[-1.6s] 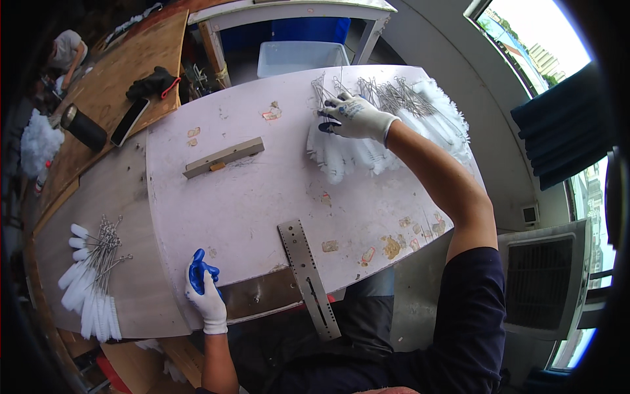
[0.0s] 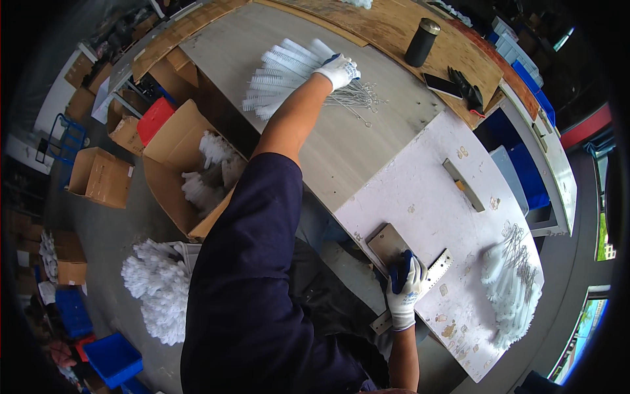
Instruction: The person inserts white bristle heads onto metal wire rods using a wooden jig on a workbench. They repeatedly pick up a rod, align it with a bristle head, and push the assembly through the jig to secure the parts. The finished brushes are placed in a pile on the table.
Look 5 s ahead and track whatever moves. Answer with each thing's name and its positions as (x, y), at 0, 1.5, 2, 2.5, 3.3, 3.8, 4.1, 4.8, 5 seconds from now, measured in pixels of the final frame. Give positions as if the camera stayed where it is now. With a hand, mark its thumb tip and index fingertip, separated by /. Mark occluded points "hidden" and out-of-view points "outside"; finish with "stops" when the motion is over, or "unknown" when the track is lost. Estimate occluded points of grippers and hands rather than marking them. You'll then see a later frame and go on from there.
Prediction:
white bristle brush with wire handle: hidden (437, 212) (438, 211) (447, 232) (379, 305) (367, 254) (365, 250) (384, 207) (394, 213)
left hand: (347, 76)/(353, 75) (441, 210)/(449, 208) (440, 209)/(449, 209) (447, 225)/(453, 224) (392, 282)/(395, 294) (366, 256)/(359, 265) (357, 250)/(355, 256) (382, 196)/(391, 194) (407, 194)/(412, 197)
right hand: (395, 270)/(409, 253) (415, 235)/(417, 241) (402, 270)/(411, 243) (403, 255)/(406, 250) (400, 257)/(401, 257) (397, 267)/(407, 255) (390, 266)/(399, 257) (385, 254)/(394, 258) (383, 254)/(390, 256)

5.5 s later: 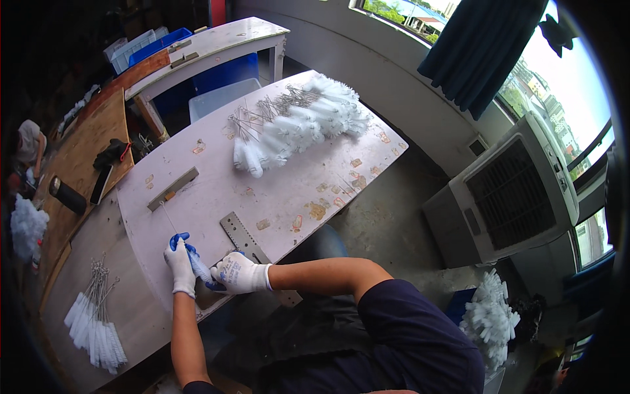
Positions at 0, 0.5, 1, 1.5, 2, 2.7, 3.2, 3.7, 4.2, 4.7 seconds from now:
white bristle brush with wire handle: (191, 254) (186, 270) (225, 170) hidden hidden hidden hidden hidden hidden hidden
white bristle brush with wire handle: hidden hidden hidden (128, 255) (186, 241) (194, 238) (192, 237) (207, 227) (224, 310) (264, 312)
left hand: (180, 239)/(187, 235) (116, 309)/(101, 299) (97, 304)/(98, 294) (135, 256)/(130, 241) (164, 215)/(171, 204) (189, 228)/(192, 220) (191, 227)/(194, 220) (204, 223)/(208, 218) (218, 297)/(220, 289) (239, 290)/(248, 298)
right hand: (221, 287)/(225, 276) (223, 286)/(225, 271) (246, 196)/(249, 201) (248, 206)/(249, 218) (206, 259)/(210, 258) (208, 251)/(210, 249) (229, 276)/(207, 263) (222, 278)/(220, 268) (230, 278)/(230, 276) (226, 279)/(229, 274)

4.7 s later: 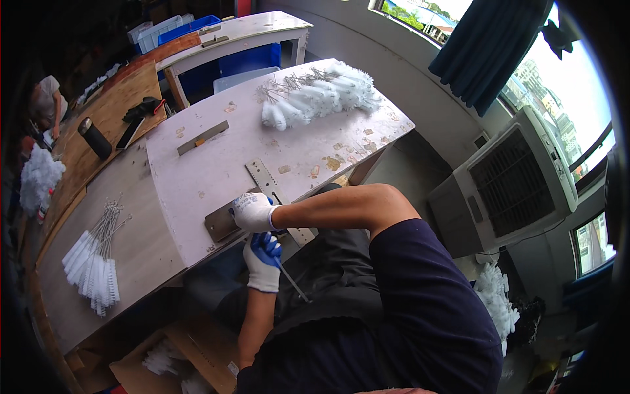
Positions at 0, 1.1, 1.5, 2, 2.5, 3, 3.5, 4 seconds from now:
white bristle brush with wire handle: (272, 254) (198, 235) (212, 203) (212, 194) (213, 190) (206, 179) hidden hidden
white bristle brush with wire handle: hidden hidden hidden hidden hidden (82, 233) (170, 213) (200, 175)
left hand: (251, 228)/(259, 236) (195, 238)/(196, 228) (202, 190)/(204, 181) (197, 184)/(196, 186) (101, 265)/(96, 252) (81, 249)/(78, 232) (171, 224)/(167, 209) (196, 168)/(199, 159)
right hand: (239, 218)/(243, 216) (242, 225)/(248, 213) (249, 219)/(248, 211) (241, 221)/(243, 208) (245, 218)/(244, 204) (236, 205)/(240, 196) (302, 117)/(292, 136) (224, 208)/(227, 207)

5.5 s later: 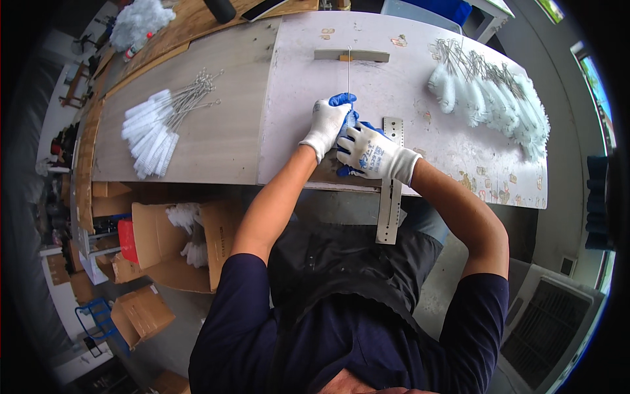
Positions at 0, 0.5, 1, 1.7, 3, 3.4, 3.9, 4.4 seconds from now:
white bristle brush with wire handle: (348, 110) (312, 152) (383, 218) (316, 186) (340, 122) (331, 125) (340, 118) (338, 121)
left hand: (351, 105)/(357, 101) (323, 142)/(324, 130) (365, 184)/(378, 186) (312, 190)/(314, 195) (346, 100)/(356, 101) (256, 116)/(250, 107) (171, 128)/(171, 112) (176, 99)/(176, 88)
right hand: (352, 164)/(346, 155) (354, 171)/(353, 167) (346, 162)/(353, 161) (350, 173)/(357, 159) (331, 175)/(341, 168) (341, 169)/(354, 159) (354, 167)/(360, 149) (353, 168)/(360, 153)

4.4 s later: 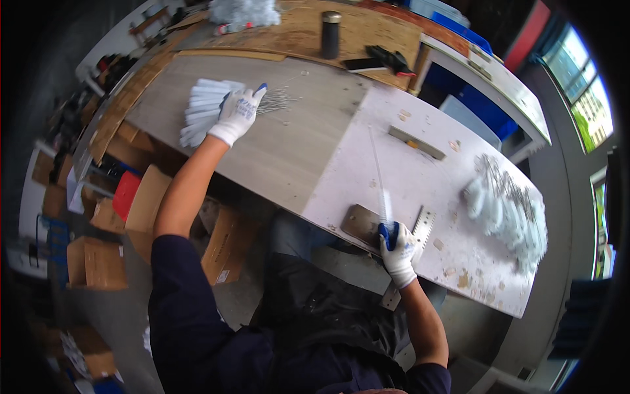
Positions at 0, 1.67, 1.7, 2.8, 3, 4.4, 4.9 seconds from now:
white bristle brush with wire handle: hidden (398, 175) (397, 177) (394, 186) (406, 193) (348, 240) (332, 211)
left hand: (255, 102)/(259, 93) (401, 169)/(408, 169) (400, 170)/(407, 171) (399, 183)/(403, 184) (408, 190)/(412, 192) (352, 240)/(346, 252) (326, 222)/(330, 213)
right hand: (381, 236)/(391, 225) (389, 204)/(392, 207) (388, 205)/(392, 207) (378, 233)/(375, 221) (376, 231)/(378, 226) (378, 245)/(387, 231) (364, 239)/(377, 235)

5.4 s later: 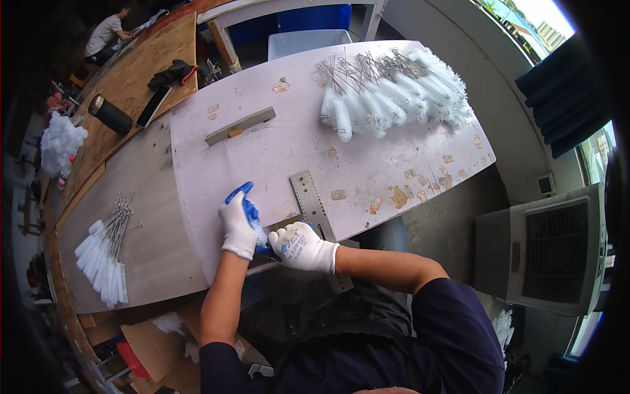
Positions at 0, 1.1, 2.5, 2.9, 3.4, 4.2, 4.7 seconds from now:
white bristle brush with wire handle: (250, 217) (244, 203) hidden hidden hidden hidden hidden
white bristle brush with wire handle: hidden hidden (225, 182) (239, 182) (250, 185) (258, 175) (280, 184)
left hand: (246, 193)/(253, 185) (116, 246)/(112, 236) (217, 172)/(221, 160) (235, 177)/(244, 166) (248, 176)/(252, 170) (260, 178)/(263, 175) (262, 177)/(257, 169)
right hand: (280, 249)/(282, 242) (282, 237)/(280, 221) (250, 220)/(252, 222) (257, 211)/(270, 217) (270, 215)/(276, 201) (280, 233)/(272, 222) (277, 234)/(277, 228)

